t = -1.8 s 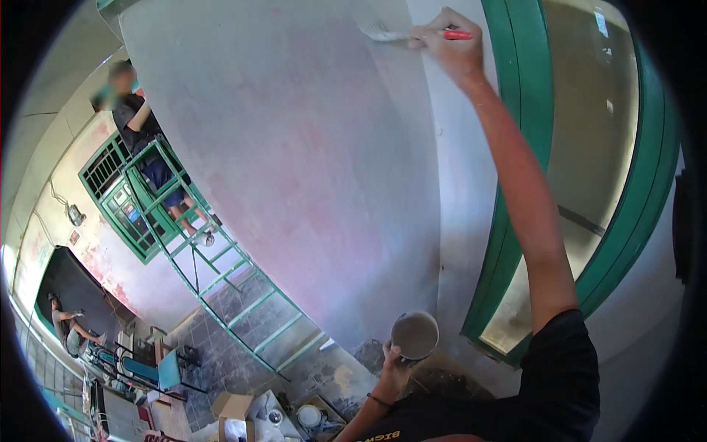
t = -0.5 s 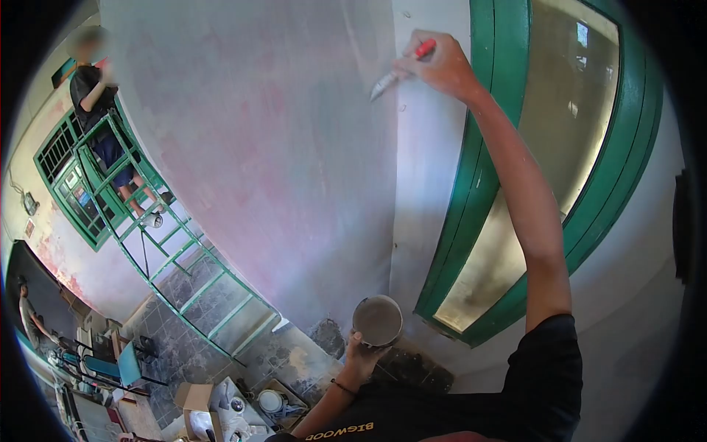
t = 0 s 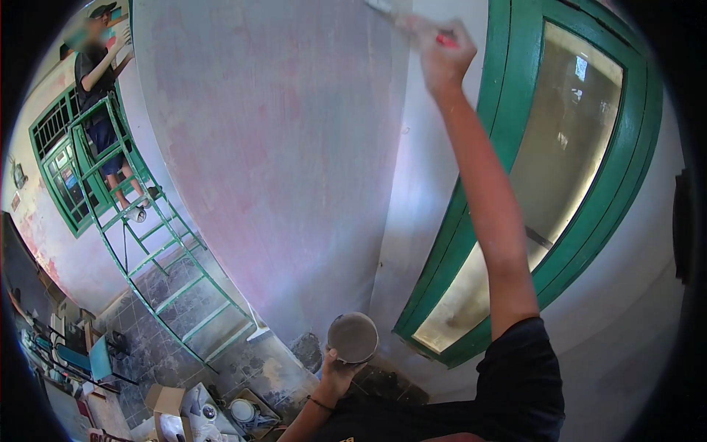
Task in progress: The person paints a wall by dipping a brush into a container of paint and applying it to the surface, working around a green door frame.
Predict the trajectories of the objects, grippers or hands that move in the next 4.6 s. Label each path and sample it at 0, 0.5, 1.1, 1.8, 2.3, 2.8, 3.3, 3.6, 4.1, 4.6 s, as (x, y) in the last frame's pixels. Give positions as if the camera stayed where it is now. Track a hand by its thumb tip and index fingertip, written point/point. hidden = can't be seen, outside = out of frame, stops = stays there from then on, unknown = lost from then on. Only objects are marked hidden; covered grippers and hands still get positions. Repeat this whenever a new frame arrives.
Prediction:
paintbrush with red handle: (407, 21) (422, 136) outside outside outside outside outside (434, 21) outside outside
left hand: (335, 351)/(343, 338) (339, 346)/(347, 334) (338, 340)/(341, 327) (343, 339)/(342, 327) (339, 344)/(341, 331) (340, 345)/(342, 331) (341, 347)/(339, 334) stops
right hand: (420, 22)/(432, 34) (423, 130)/(438, 130) outside outside/(451, 1) outside outside outside (442, 0)/(454, 0) outside outside

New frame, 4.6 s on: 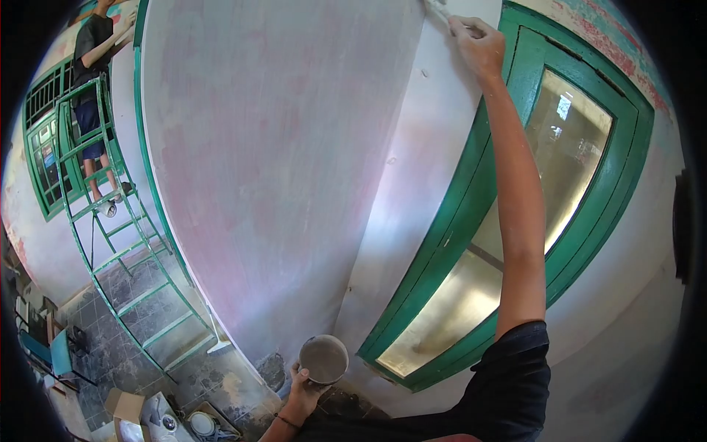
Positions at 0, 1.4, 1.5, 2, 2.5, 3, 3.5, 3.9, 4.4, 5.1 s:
paintbrush with red handle: (447, 18) (433, 23) (429, 45) (442, 89) (424, 68) (414, 147) (455, 37) (414, 125) (419, 110) (447, 39)
left hand: (306, 372)/(304, 359) (301, 369)/(303, 356) (303, 370)/(307, 356) (309, 373)/(317, 358) (316, 369)/(323, 356) (312, 370)/(318, 358) (307, 369)/(312, 356) (311, 369)/(316, 357) (308, 367)/(318, 352) (308, 363)/(313, 349)
right hand: (449, 24)/(452, 23) (437, 31)/(442, 34) (430, 48)/(436, 50) (446, 83)/(442, 85) (425, 81)/(424, 66) (429, 149)/(425, 144) (462, 43)/(462, 34) (422, 143)/(421, 128) (436, 106)/(433, 99) (444, 40)/(450, 37)

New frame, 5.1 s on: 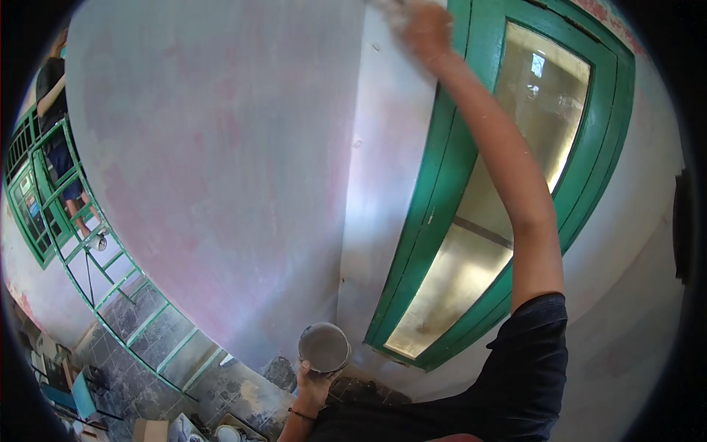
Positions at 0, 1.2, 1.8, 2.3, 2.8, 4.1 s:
paintbrush with red handle: (392, 7) hidden (343, 151) (339, 52) (359, 304) (419, 374)
small round paint container: (324, 349) hidden (329, 365) (324, 370) (326, 376) (363, 388)

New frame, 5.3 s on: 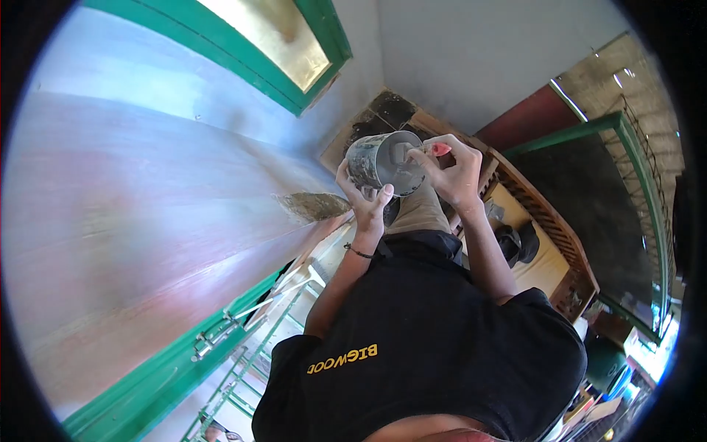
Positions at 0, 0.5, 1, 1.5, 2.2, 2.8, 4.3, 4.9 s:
paintbrush with red handle: (420, 154) (415, 145) (397, 135) (401, 148) (383, 256) (327, 275) hidden (220, 409)
small round paint container: (387, 164) (385, 157) (372, 154) (373, 172) (319, 285) (286, 289) (303, 271) (309, 284)
left hand: (392, 186)/(346, 159) (384, 178)/(346, 154) (367, 175)/(330, 163) (361, 194)/(343, 182) (294, 294)/(314, 272) (265, 303)/(284, 278) (285, 279)/(299, 266) (287, 297)/(304, 273)
right hand: (414, 152)/(427, 147) (414, 141)/(426, 140) (415, 114)/(410, 121) (417, 132)/(410, 137) (402, 258)/(393, 255) (350, 285)/(341, 283) unknown

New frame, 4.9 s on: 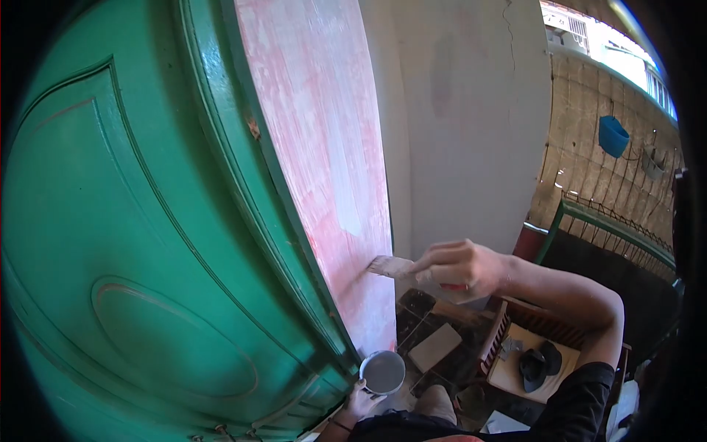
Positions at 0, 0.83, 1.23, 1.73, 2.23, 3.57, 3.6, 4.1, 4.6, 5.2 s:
paintbrush with red handle: (411, 272) (412, 174) (407, 92) hidden hidden hidden hidden outside (461, 211) (475, 305)
small round paint container: (382, 373) (401, 360) (394, 365) (387, 362) (391, 365) (398, 357) (398, 357) (403, 354) (411, 354) (435, 350)
left hand: (364, 380)/(375, 371) (385, 367)/(389, 358) (379, 373)/(380, 363) (369, 370)/(375, 361) (371, 369)/(383, 361) unknown
right hand: (434, 281)/(430, 276) outside (424, 103)/(427, 94) unknown

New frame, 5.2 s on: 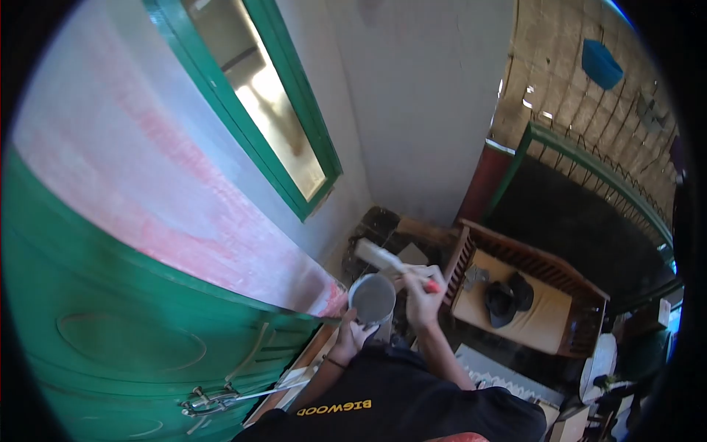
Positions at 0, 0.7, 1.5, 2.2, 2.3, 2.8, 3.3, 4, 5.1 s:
paintbrush with red handle: (395, 265) (428, 175) (360, 90) (348, 73) (347, 78) (347, 87) (355, 88) (350, 91) outside
small round paint container: (371, 299) (387, 212) (338, 141) (342, 102) (341, 96) (340, 99) (339, 105) (329, 94) (317, 103)
left hand: (352, 309)/(358, 299) (370, 217)/(366, 208) (329, 146)/(320, 150) (342, 106)/(320, 109) (343, 97)/(319, 106) (346, 99)/(319, 110) (345, 105)/(319, 114) (326, 95)/(312, 111) (312, 104)/(304, 121)
right hand: (405, 278)/(409, 274) (442, 173)/(444, 171) (365, 86)/(366, 86) (346, 75)/(350, 73) (345, 79)/(349, 76) (345, 87)/(349, 84) (355, 84)/(359, 85) (359, 86)/(356, 89) outside

